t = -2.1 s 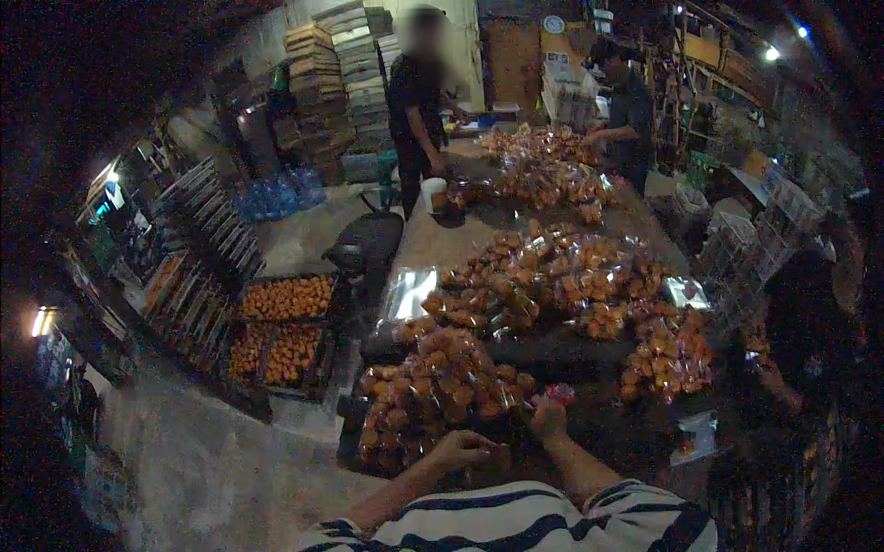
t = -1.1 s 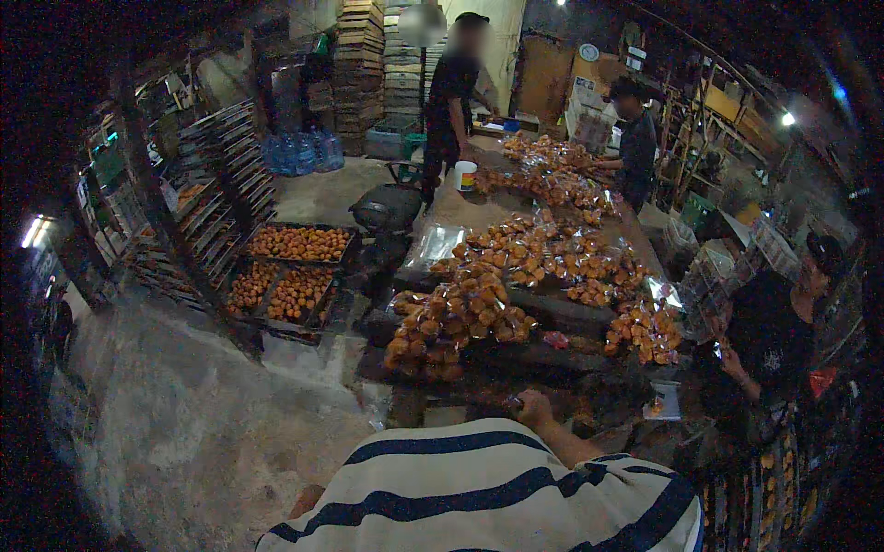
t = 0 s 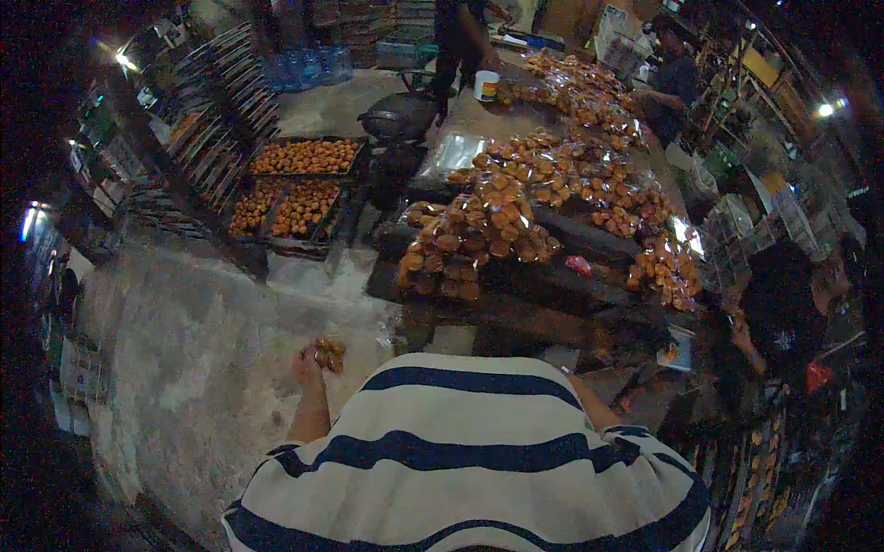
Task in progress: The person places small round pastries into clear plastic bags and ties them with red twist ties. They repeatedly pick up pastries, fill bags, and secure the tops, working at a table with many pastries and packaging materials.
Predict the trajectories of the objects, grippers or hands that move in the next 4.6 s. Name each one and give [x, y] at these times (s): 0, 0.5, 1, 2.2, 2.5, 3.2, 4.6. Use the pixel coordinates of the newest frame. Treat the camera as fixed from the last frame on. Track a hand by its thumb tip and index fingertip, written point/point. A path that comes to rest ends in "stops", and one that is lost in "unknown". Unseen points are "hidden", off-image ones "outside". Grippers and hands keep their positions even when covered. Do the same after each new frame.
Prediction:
small metal stapler: hidden [563, 294] [548, 206] [553, 252] [574, 237] [579, 227] [554, 256]
clear bag of pastries: [327, 355] [421, 209] hidden hidden hidden hidden hidden
clear bag of pastries: hidden hidden [545, 184] [507, 240] [524, 231] [535, 220] [538, 272]
left hand: [318, 350]/[321, 349] [412, 195]/[413, 196] [433, 201]/[427, 207] [501, 263]/[499, 225] [516, 244]/[514, 205] [524, 200]/[528, 199] [548, 239]/[539, 225]
right hand: [540, 389]/[551, 391] [556, 307]/[557, 318] [553, 212]/[552, 206] [530, 253]/[527, 237] [548, 225]/[546, 216] [560, 219]/[554, 215] [557, 261]/[557, 255]

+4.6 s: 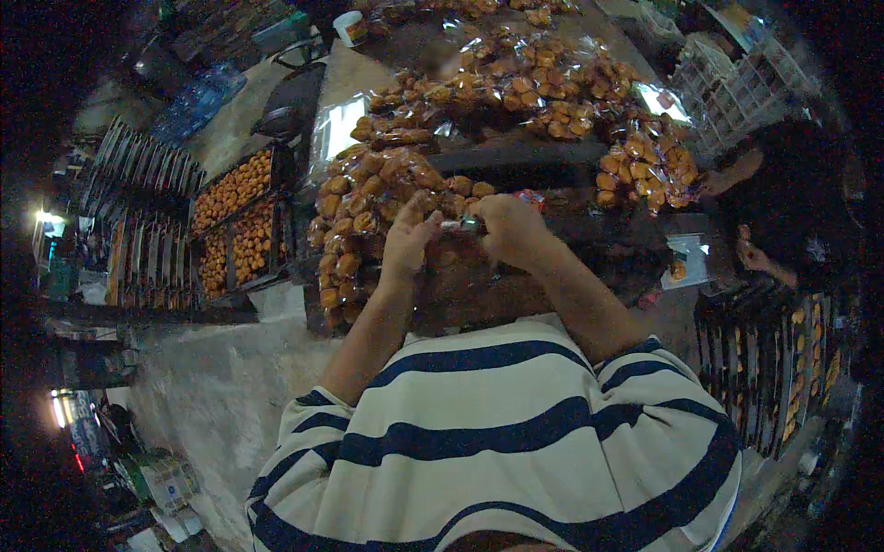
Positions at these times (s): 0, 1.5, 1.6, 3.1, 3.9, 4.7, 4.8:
small metal stapler: [470, 224] [432, 276] [433, 271] [418, 226] [477, 172] [441, 230] [427, 244]
clear bag of pastries: hidden [378, 277] [377, 272] [362, 241] [415, 198] [395, 281] [395, 292]
left hand: [445, 216]/[433, 193] [379, 300]/[369, 266] [377, 295]/[369, 263] [351, 259]/[344, 222] [388, 181]/[402, 172] [385, 265]/[372, 226] [381, 270]/[373, 242]
right hand: [474, 230]/[474, 218] [400, 311]/[402, 271] [401, 304]/[404, 264] [389, 242]/[383, 225] [441, 172]/[435, 167] [397, 253]/[393, 232] [396, 245]/[395, 230]

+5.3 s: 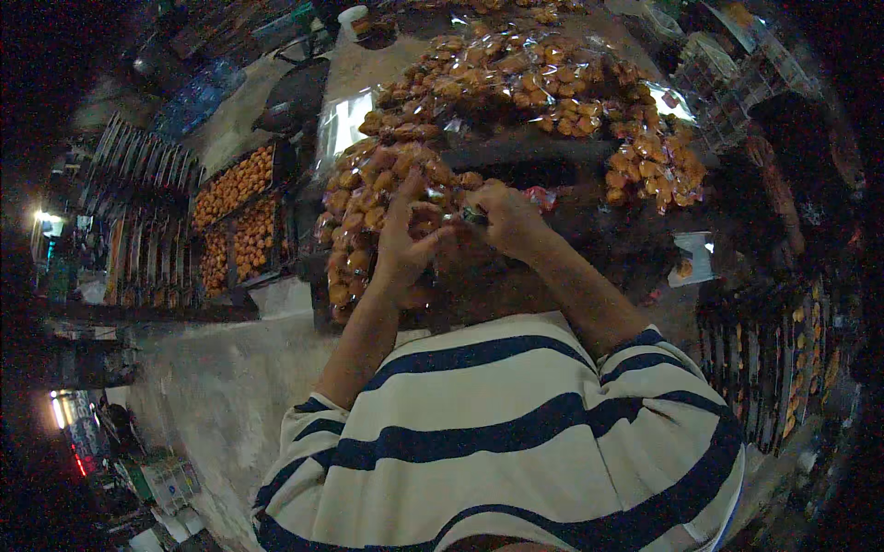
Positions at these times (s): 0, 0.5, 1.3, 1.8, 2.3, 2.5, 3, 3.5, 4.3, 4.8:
small metal stapler: [472, 215] [529, 190] [431, 239] [490, 143] [444, 107] [451, 73] [426, 247] [447, 230] [418, 236] [427, 250]
clear bag of pastries: [456, 251] [467, 245] [449, 300] [372, 199] hidden hidden hidden hidden hidden hidden
clear bag of pastries: hidden hidden hidden hidden [447, 95] [438, 101] [362, 275] [359, 258] [372, 263] [401, 318]
small red label: hidden [526, 202] [418, 228] hidden hidden hidden hidden hidden hidden hidden
left hand: [443, 224]/[429, 196] [451, 226]/[453, 222] [435, 264]/[428, 255] [378, 201]/[362, 185] [368, 224]/[329, 200] [337, 221]/[300, 198] [357, 300]/[340, 259] [366, 286]/[341, 242] [358, 247]/[358, 214] [371, 290]/[367, 265]
right hand: [459, 231]/[465, 216] [519, 196]/[523, 187] [409, 247]/[431, 240] [479, 147]/[485, 146] [446, 113]/[442, 104] [430, 86]/[423, 71] [401, 276]/[395, 253] [393, 250]/[396, 237] [380, 257]/[373, 234] [386, 279]/[380, 256]

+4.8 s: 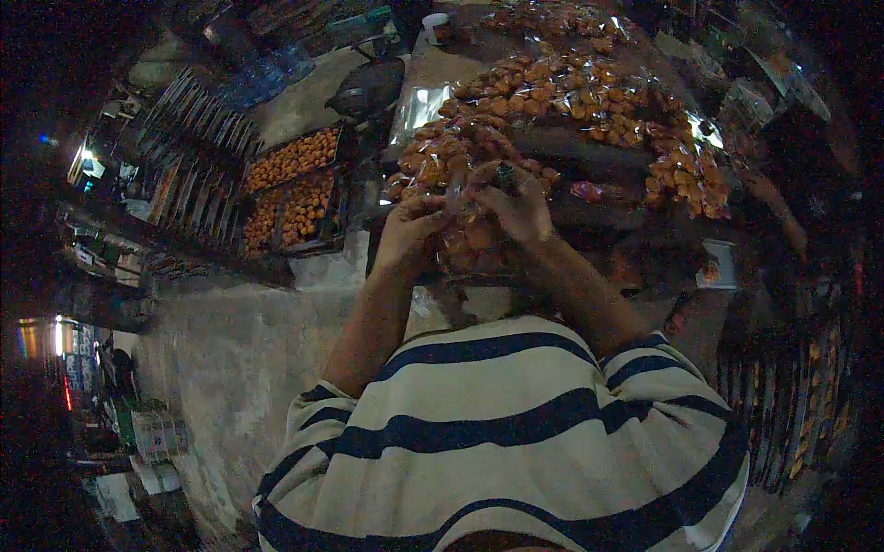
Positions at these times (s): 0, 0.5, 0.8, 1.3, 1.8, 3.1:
small metal stapler: [506, 177] [533, 160] [556, 175] [583, 188] [555, 145] hidden
clear bag of pastries: [470, 237] [516, 205] [538, 199] [540, 210] [520, 226] [453, 140]
small red label: hidden hidden hidden [577, 194] [534, 177] hidden
left hand: [449, 208]/[446, 192] [503, 167]/[498, 155] [534, 160]/[520, 146] [530, 187]/[529, 187] [503, 211]/[496, 205] [467, 159]/[454, 125]
right hand: [468, 193]/[464, 177] [512, 169]/[514, 164] [552, 180]/[556, 177] [579, 186]/[584, 183] [515, 169]/[522, 167] [598, 142]/[598, 136]

